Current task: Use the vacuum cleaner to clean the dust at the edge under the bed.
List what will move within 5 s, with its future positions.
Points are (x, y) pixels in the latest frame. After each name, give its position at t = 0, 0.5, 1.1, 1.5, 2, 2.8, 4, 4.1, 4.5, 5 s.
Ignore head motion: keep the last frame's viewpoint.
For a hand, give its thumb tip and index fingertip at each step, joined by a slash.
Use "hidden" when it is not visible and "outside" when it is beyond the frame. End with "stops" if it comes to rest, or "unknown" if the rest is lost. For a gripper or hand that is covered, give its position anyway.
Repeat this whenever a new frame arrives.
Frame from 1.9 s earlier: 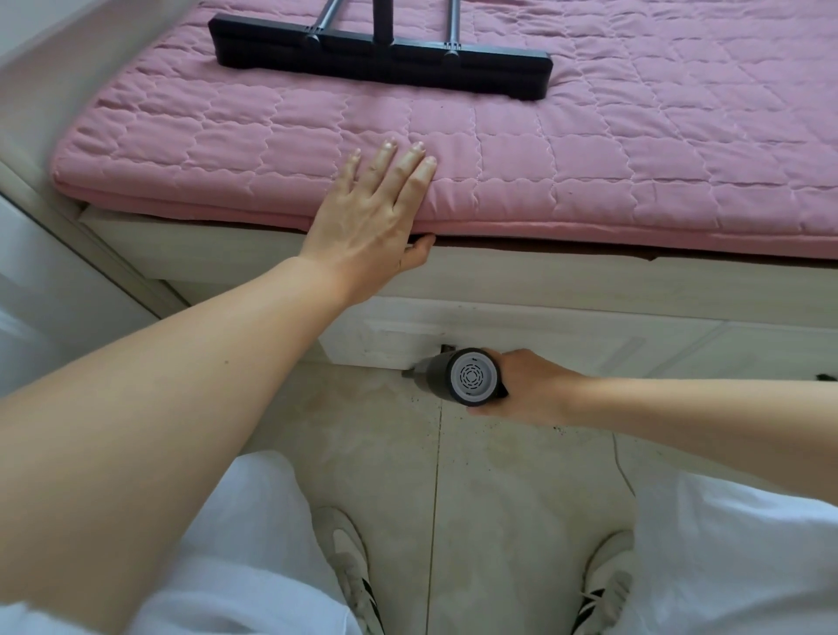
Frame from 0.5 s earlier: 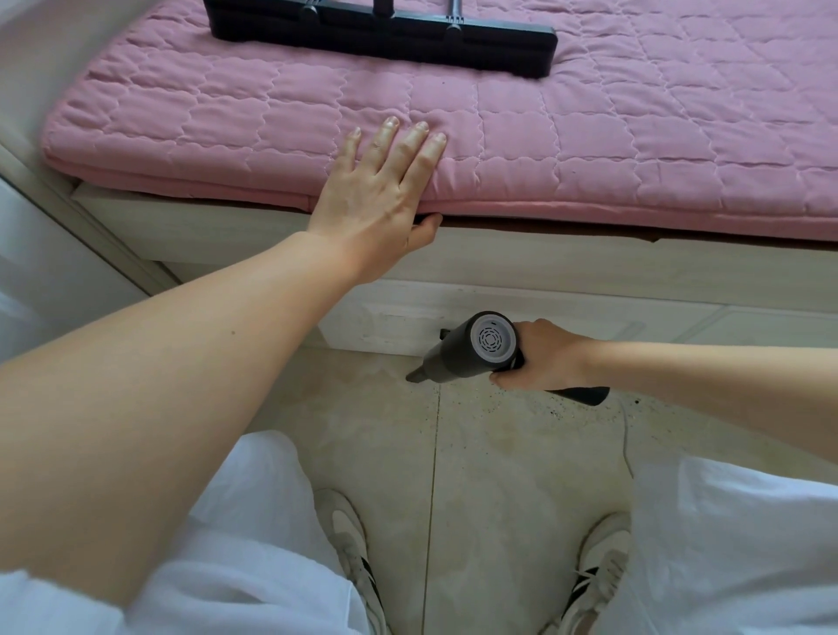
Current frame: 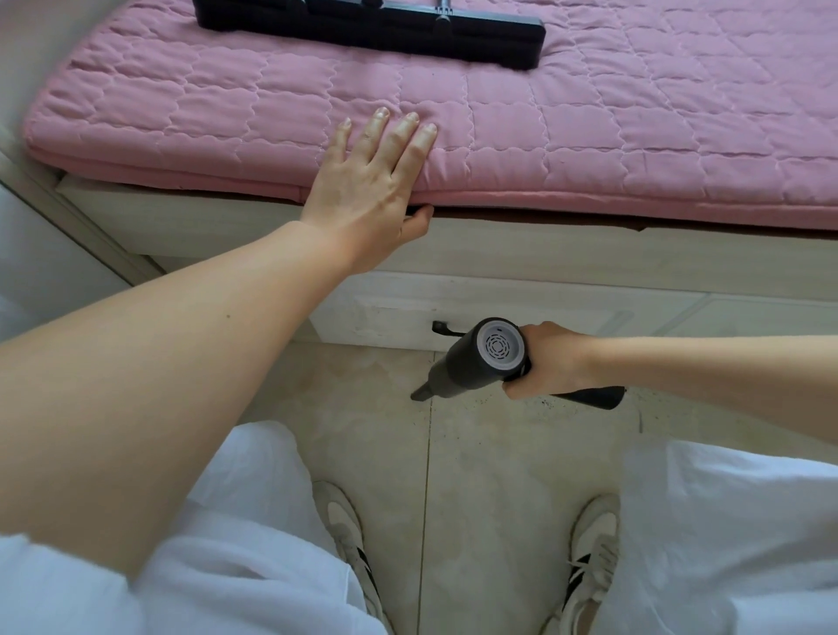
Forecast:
black handheld vacuum cleaner: (484, 355) (494, 357) (494, 374) (494, 378) (503, 385) (515, 380) (518, 365) (513, 366) (505, 357) (486, 354)
left hand: (427, 206)/(423, 121) (428, 202)/(428, 114) (428, 204)/(427, 116) (428, 202)/(427, 115) (427, 202)/(426, 115) (430, 201)/(429, 113) (452, 203)/(460, 113) stops
right hand: (506, 385)/(509, 368) (517, 391)/(518, 372) (522, 397)/(524, 381) (523, 402)/(523, 386) (536, 409)/(526, 389) (549, 401)/(542, 385) (545, 388)/(526, 363) (541, 390)/(516, 360) (529, 381)/(508, 356) (501, 380)/(484, 342)

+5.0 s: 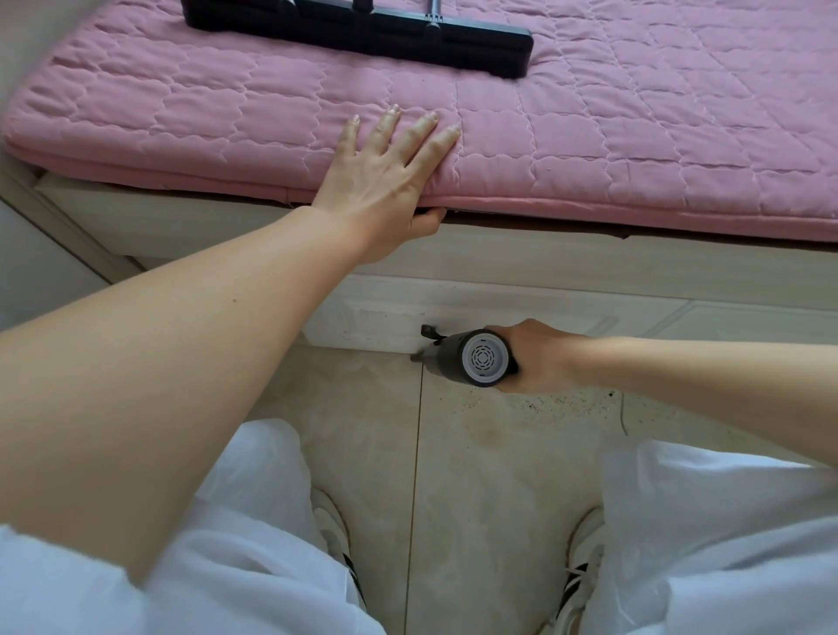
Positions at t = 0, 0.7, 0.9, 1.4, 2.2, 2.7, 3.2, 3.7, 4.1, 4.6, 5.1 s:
black handheld vacuum cleaner: (474, 357) (505, 353) (518, 354) (550, 365) (521, 355) (532, 359) (528, 353) (517, 360) (543, 363) (535, 362) (549, 377)
left hand: (439, 207)/(449, 116) (468, 214)/(483, 119) (480, 217)/(502, 117) (492, 210)/(501, 115) (495, 204)/(500, 123) stops
right hand: (488, 383)/(471, 346) (522, 379)/(499, 337) (534, 381)/(513, 342) (573, 395)/(561, 369) (545, 384)/(521, 354) (558, 391)/(552, 371) (552, 383)/(549, 367) (539, 390)/(518, 360) (571, 394)/(563, 373) (560, 391)/(555, 372) (580, 404)/(565, 379)

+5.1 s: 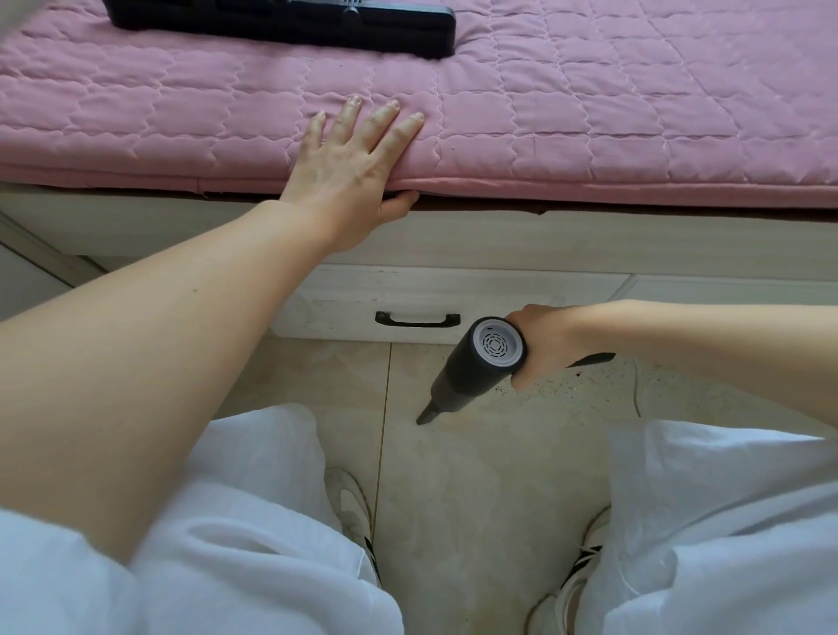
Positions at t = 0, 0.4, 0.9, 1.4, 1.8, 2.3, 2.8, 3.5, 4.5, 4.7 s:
black handheld vacuum cleaner: (483, 356) (493, 358) (510, 356) (511, 347) (513, 342) (510, 338) (483, 343) (490, 337) (510, 320) (511, 323)
left hand: (411, 190)/(412, 106) (411, 191)/(412, 105) (426, 193)/(429, 103) (460, 206)/(465, 105) (462, 205)/(466, 106) (462, 205)/(466, 106) (457, 191)/(460, 107) (456, 191)/(460, 109) (456, 193)/(462, 107) (461, 193)/(471, 104)
right hand: (511, 381)/(500, 358) (521, 380)/(511, 358) (540, 380)/(531, 358) (540, 373)/(529, 351) (539, 369)/(530, 347) (537, 364)/(524, 343) (507, 368)/(483, 333) (513, 365)/(490, 329) (532, 351)/(520, 322) (532, 353)/(520, 324)

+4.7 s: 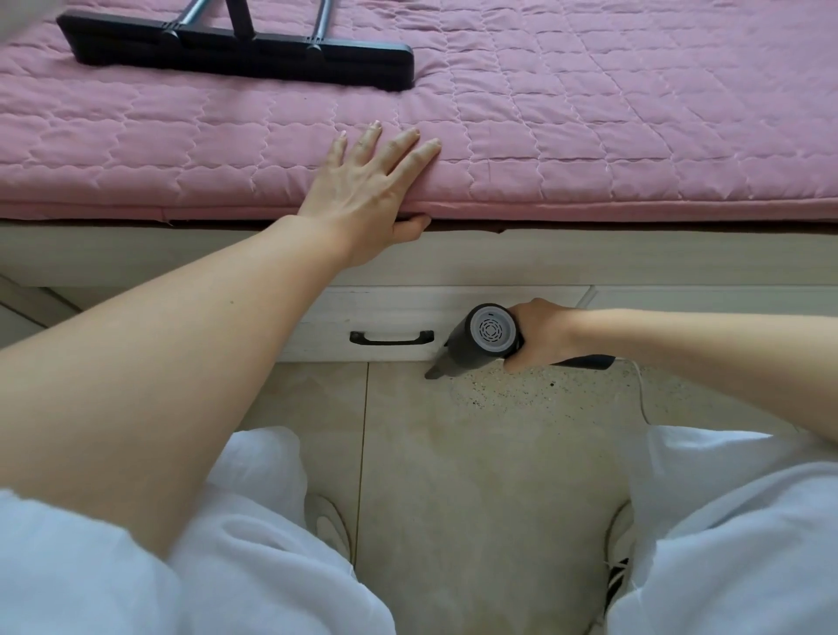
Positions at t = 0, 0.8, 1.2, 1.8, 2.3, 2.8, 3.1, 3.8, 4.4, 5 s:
black handheld vacuum cleaner: (481, 336) (525, 340) (518, 345) (524, 343) (547, 356) (561, 366) (564, 375) (512, 357) (540, 352) (580, 356)
left hand: (425, 215)/(429, 133) (464, 222)/(464, 132) (475, 219)/(472, 134) (477, 220)/(473, 136) (479, 214)/(477, 141) (490, 213)/(494, 136) (495, 211)/(495, 143) (496, 209)/(499, 139) (501, 212)/(508, 139) (524, 210)/(536, 142)
right hand: (502, 365)/(489, 337) (549, 366)/(536, 344) (544, 371)/(519, 346) (549, 370)/(528, 344) (575, 385)/(569, 365) (590, 396)/(589, 378) (591, 401)/(596, 383) (539, 380)/(513, 349) (561, 380)/(540, 347) (607, 381)/(599, 363)

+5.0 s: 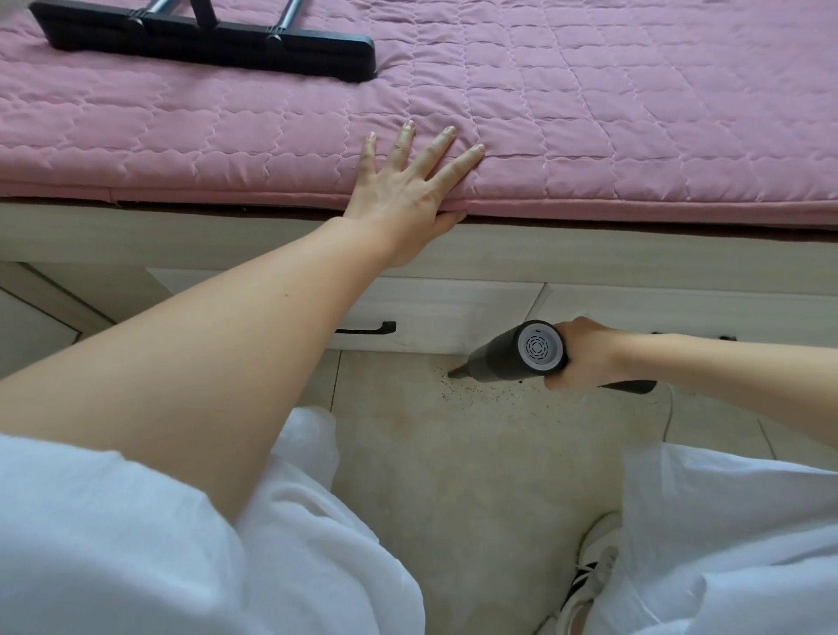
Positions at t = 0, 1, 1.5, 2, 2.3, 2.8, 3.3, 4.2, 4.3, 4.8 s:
black handheld vacuum cleaner: (522, 352) (521, 355) (497, 347) (517, 354) (525, 356) (522, 356) (526, 366) (559, 355) (561, 354) (581, 349)
left hand: (465, 204)/(477, 137) (464, 203)/(477, 136) (464, 205)/(476, 136) (463, 203)/(476, 136) (464, 204)/(477, 135) (462, 204)/(477, 135) (462, 204)/(475, 136) (500, 213)/(512, 137) (506, 213)/(520, 136) (511, 211)/(523, 134)
right hand: (547, 379)/(539, 360) (546, 383)/(543, 365) (519, 373)/(498, 343) (540, 382)/(533, 359) (551, 383)/(546, 364) (545, 386)/(538, 361) (554, 395)/(556, 378) (583, 383)/(587, 367) (583, 382)/(588, 366) (604, 376)/(606, 356)

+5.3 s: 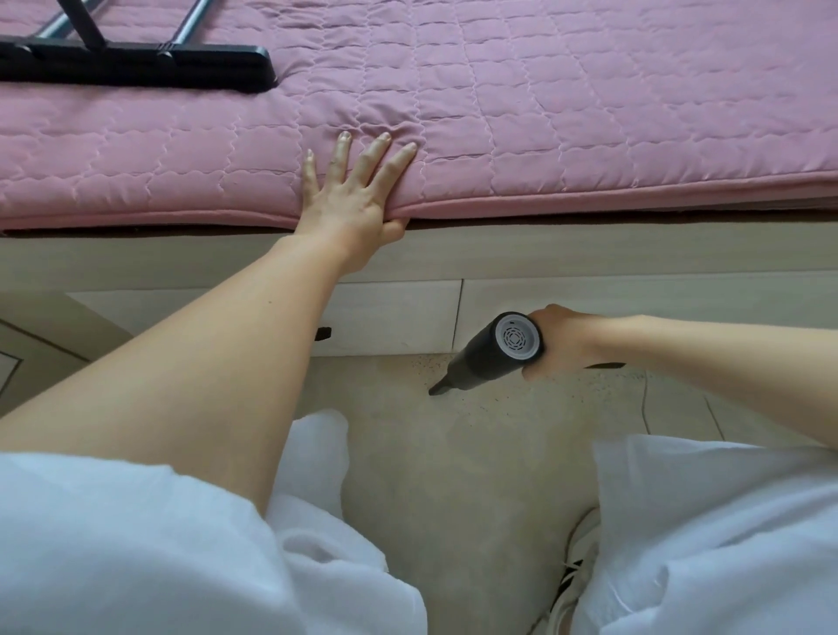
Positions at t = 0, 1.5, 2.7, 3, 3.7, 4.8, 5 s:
black handheld vacuum cleaner: (501, 347) (466, 347) (513, 347) (505, 342) (514, 350) stops
left hand: (402, 215)/(408, 136) (404, 211)/(403, 134) (439, 214)/(449, 137) stops
right hand: (530, 371)/(527, 356) (486, 373)/(464, 341) (534, 375)/(526, 353) (528, 370)/(521, 351) (534, 379)/(528, 357) (549, 383)/(551, 364) (544, 380)/(546, 361)

